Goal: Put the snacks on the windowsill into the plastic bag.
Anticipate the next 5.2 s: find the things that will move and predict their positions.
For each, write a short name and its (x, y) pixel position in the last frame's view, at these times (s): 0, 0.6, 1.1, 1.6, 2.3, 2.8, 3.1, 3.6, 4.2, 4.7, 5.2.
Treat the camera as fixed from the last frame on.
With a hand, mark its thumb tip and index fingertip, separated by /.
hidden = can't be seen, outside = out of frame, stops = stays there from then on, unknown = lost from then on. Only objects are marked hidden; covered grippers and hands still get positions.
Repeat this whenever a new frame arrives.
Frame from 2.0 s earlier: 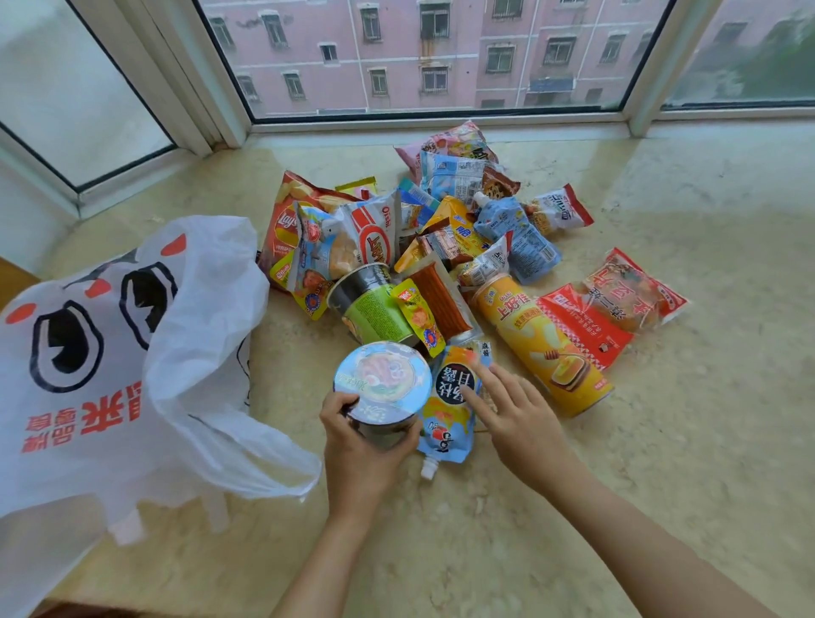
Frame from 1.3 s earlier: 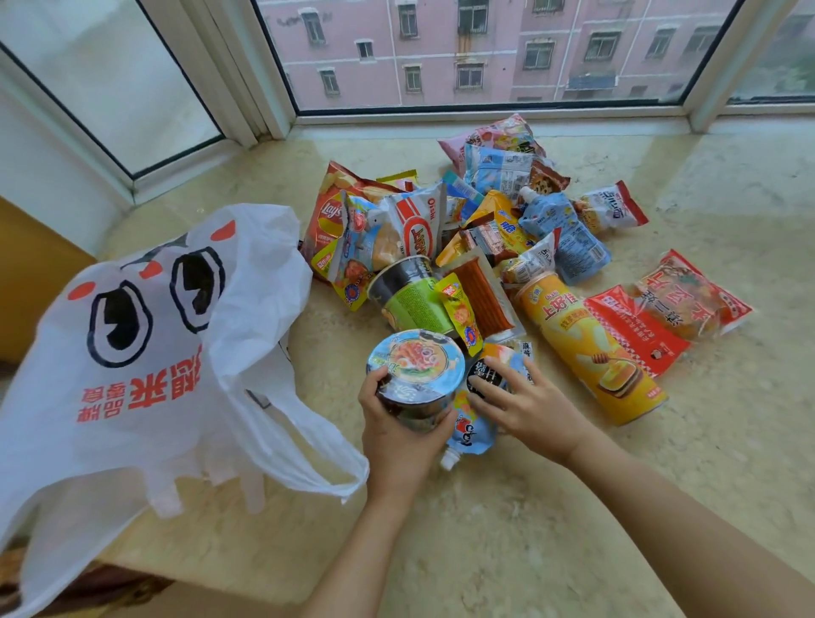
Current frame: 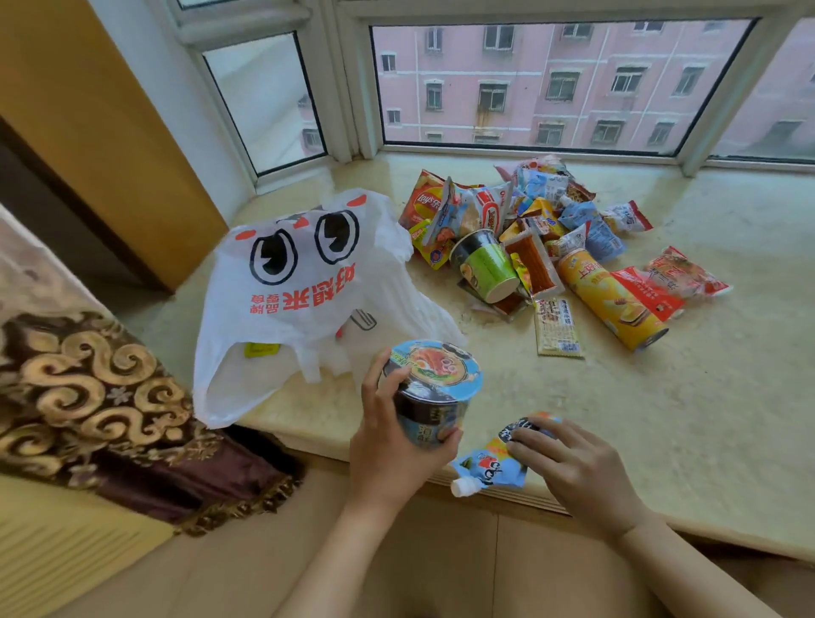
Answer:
white plastic shopping bag: (312, 293) (312, 293) (312, 293) (300, 248) (300, 242) (276, 243) (279, 243) (283, 256) (267, 216) (246, 221) (230, 108)
blue instant noodle cup: (432, 390) (315, 368) (313, 305) (312, 298) (300, 292) (338, 298) (346, 313) (325, 293) stops
blue and orange spouted drink pouch: (503, 456) (339, 388) (334, 329) (318, 317) (324, 309) stops
left hand: (459, 430)/(407, 366) (299, 395)/(262, 337) (289, 317)/(263, 287) (289, 313)/(267, 291) (294, 282)/(266, 280) (332, 290)/(308, 284) (332, 296)/(304, 272) (236, 334)/(246, 277) (159, 207)/(175, 178) (155, 282)/(169, 218) (129, 57)/(166, 50)
right hand: (535, 438)/(515, 446) (359, 379)/(350, 379) (357, 318)/(345, 320) (306, 343)/(321, 316) (321, 226)/(333, 216) (331, 177)/(334, 146) (316, 202)/(327, 164) (362, 278)/(321, 229) (395, 207)/(373, 167) (301, 172)/(312, 162) (277, 17)/outside

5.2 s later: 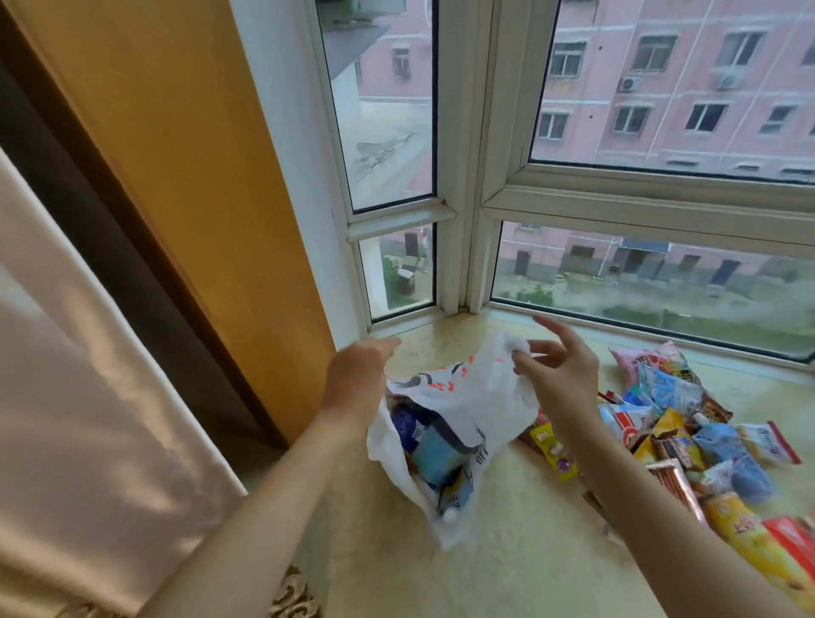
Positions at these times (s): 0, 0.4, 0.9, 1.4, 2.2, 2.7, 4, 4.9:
white plastic shopping bag: (458, 420) (443, 392) (428, 407) (437, 364) (435, 387) (435, 452) stops
white and blue Oishi snack bag: (624, 420) (624, 420) (624, 420) (624, 420) (624, 420) (624, 420) (624, 420) (612, 433)
left hand: (370, 354)/(395, 341) (376, 264)/(405, 246) (360, 340)/(350, 355) (353, 223)/(363, 207) (390, 334)/(366, 265) (444, 380)/(440, 326) (649, 482)/(628, 423) (625, 457)/(593, 404)
right hand: (515, 354)/(532, 316) (511, 295)/(534, 253) (494, 313)/(514, 274) (512, 279)/(540, 224) (534, 345)/(565, 264) (520, 383)/(531, 309) (716, 536)/(712, 488) (638, 488)/(645, 455)

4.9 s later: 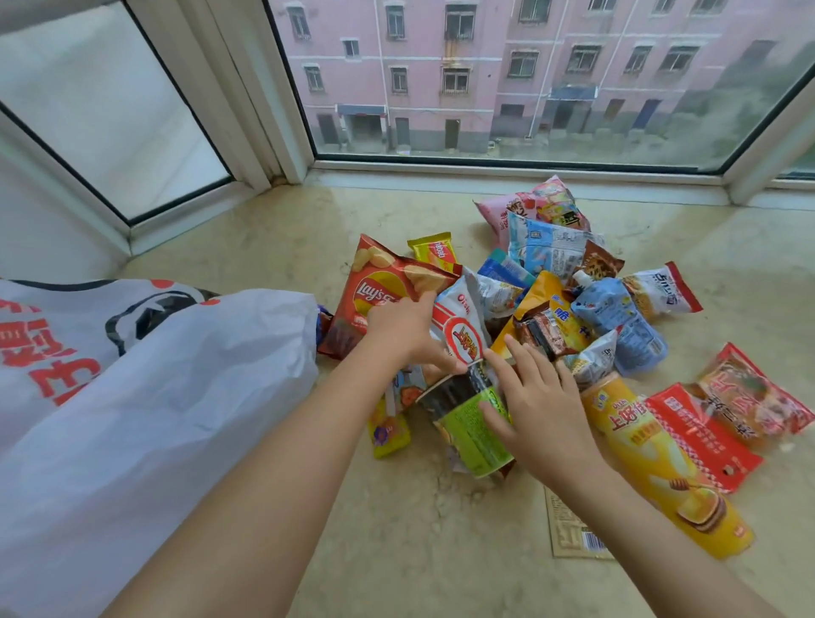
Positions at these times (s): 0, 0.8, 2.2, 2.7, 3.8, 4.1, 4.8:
white plastic shopping bag: (140, 420) (140, 420) (140, 420) (140, 420) (78, 418) (171, 403) (224, 366)
white and blue Oishi snack bag: (452, 329) (285, 335) outside outside outside (140, 487) (111, 467)
small yellow snack packet: (388, 427) (388, 427) outside outside (207, 569) (240, 537) (45, 492)
left hand: (466, 363)/(430, 290) (333, 329)/(276, 322) outside outside outside (218, 507)/(171, 411) (93, 432)/(144, 374)
right hand: (481, 405)/(493, 355) (381, 431)/(389, 385) outside outside (204, 540)/(185, 494) (248, 501)/(234, 460) (95, 494)/(60, 485)

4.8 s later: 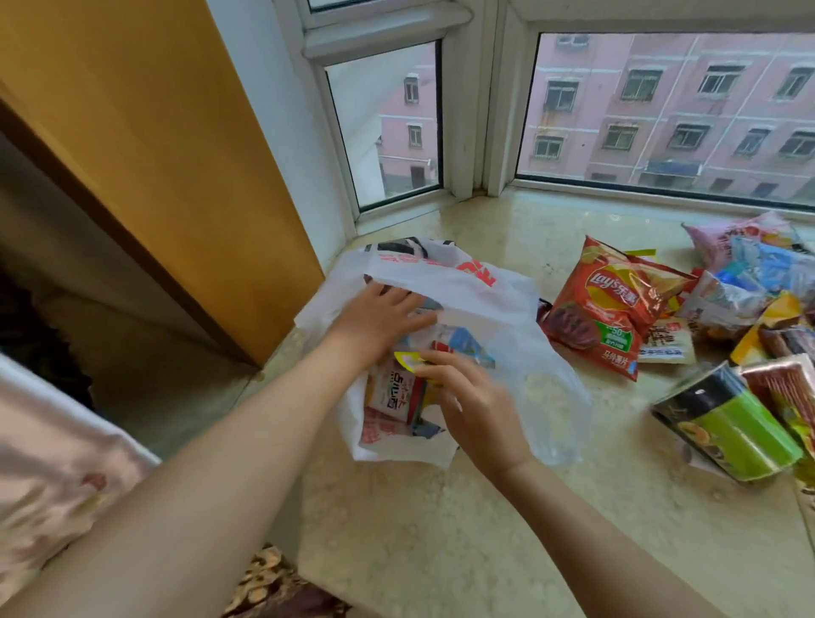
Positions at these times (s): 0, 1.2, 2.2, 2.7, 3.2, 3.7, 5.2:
white plastic shopping bag: (439, 331) (422, 350) (455, 377) (458, 377) (475, 396) (453, 375) (452, 362)
white and blue Oishi snack bag: (427, 370) (449, 409) stops
small yellow snack packet: (414, 366) (514, 364) stops
left hand: (393, 346)/(444, 305) (335, 432)/(324, 460) (371, 457)/(363, 485) (331, 449)/(334, 391) (408, 275)/(404, 282) (378, 268)/(359, 262) (436, 328)/(460, 257)
right hand: (437, 381)/(420, 364) (476, 497)/(457, 430) (552, 490)/(539, 462) (543, 326)/(565, 214) (550, 280)/(543, 270) (534, 251)/(543, 252) (482, 321)/(489, 264)

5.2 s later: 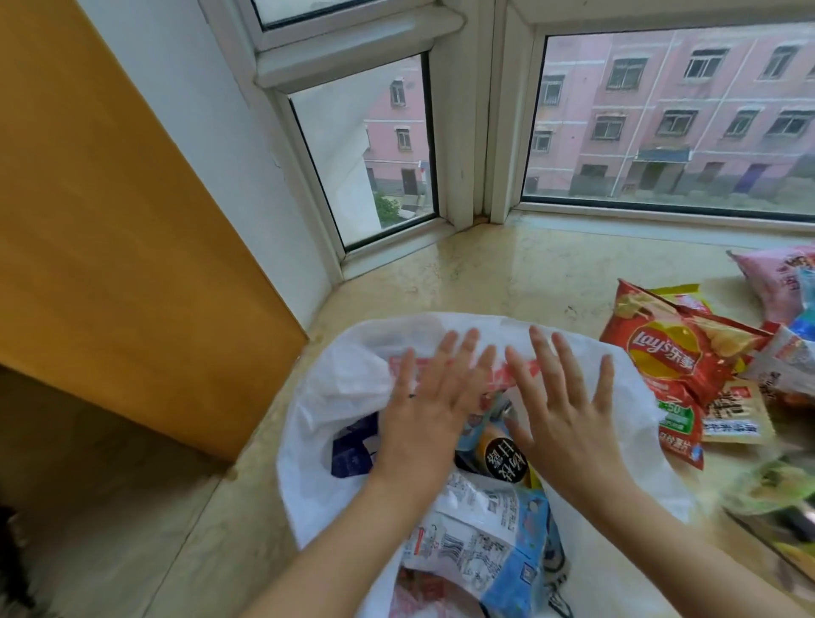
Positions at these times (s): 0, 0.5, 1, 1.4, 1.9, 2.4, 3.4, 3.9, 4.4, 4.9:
white plastic shopping bag: (471, 459) (474, 448) (473, 460) (454, 458) stops
green instant noodle cup: outside outside outside outside outside outside outside outside (531, 430) (475, 413)
small yellow snack packet: outside outside outside outside outside outside outside outside (589, 438) (526, 447)
left hand: (448, 422)/(476, 341) (317, 382)/(352, 311) (367, 318)/(373, 310) (476, 426)/(508, 385) outside/(670, 506) outside outside outside (603, 496)/(526, 407) (523, 470)/(483, 408)
right hand: (508, 410)/(514, 344) (602, 351)/(539, 301) (554, 345)/(536, 294) (544, 401)/(558, 331) (734, 616)/(743, 516) outside outside outside (628, 482)/(605, 419) (541, 493)/(526, 430)

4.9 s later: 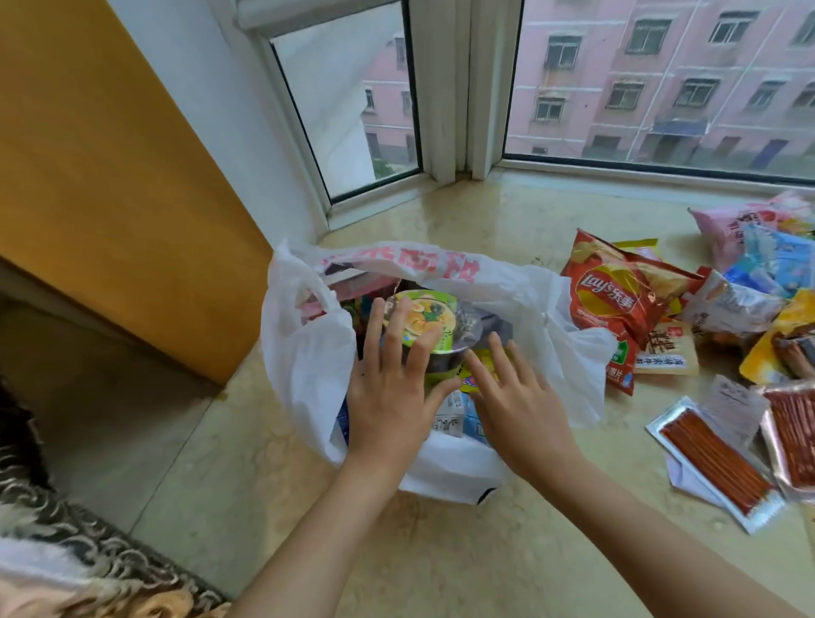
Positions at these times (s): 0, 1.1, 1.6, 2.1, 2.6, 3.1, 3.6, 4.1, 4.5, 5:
white plastic shopping bag: (414, 376) (414, 376) (414, 376) (414, 376) (414, 376) (414, 376) (414, 376) (414, 376) (414, 376) (464, 370)
green instant noodle cup: (427, 331) (452, 343) stops
red Lay's chip bag: (620, 302) (620, 302) (608, 296) (599, 303) (613, 300) (751, 238) (486, 278) (472, 290) (556, 298) (596, 346)
small silver-white snack bag: (732, 307) (732, 307) (732, 307) (732, 307) (710, 308) (802, 266) (535, 332) (529, 376) hidden hidden
left hand: (462, 377)/(430, 323) (699, 349)/(670, 271) (687, 321)/(669, 254) (632, 308)/(649, 262) (636, 309)/(668, 278) outside/(803, 190) (455, 250)/(459, 188) (428, 266)/(418, 205) (538, 290)/(560, 227) (531, 386)/(571, 349)
right hand: (485, 406)/(475, 353) (739, 385)/(740, 339) (693, 392)/(702, 345) (724, 339)/(726, 282) (736, 340)/(721, 292) outside (539, 367)/(538, 302) (577, 362)/(562, 296) (652, 341)/(610, 278) (757, 281)/(736, 219)

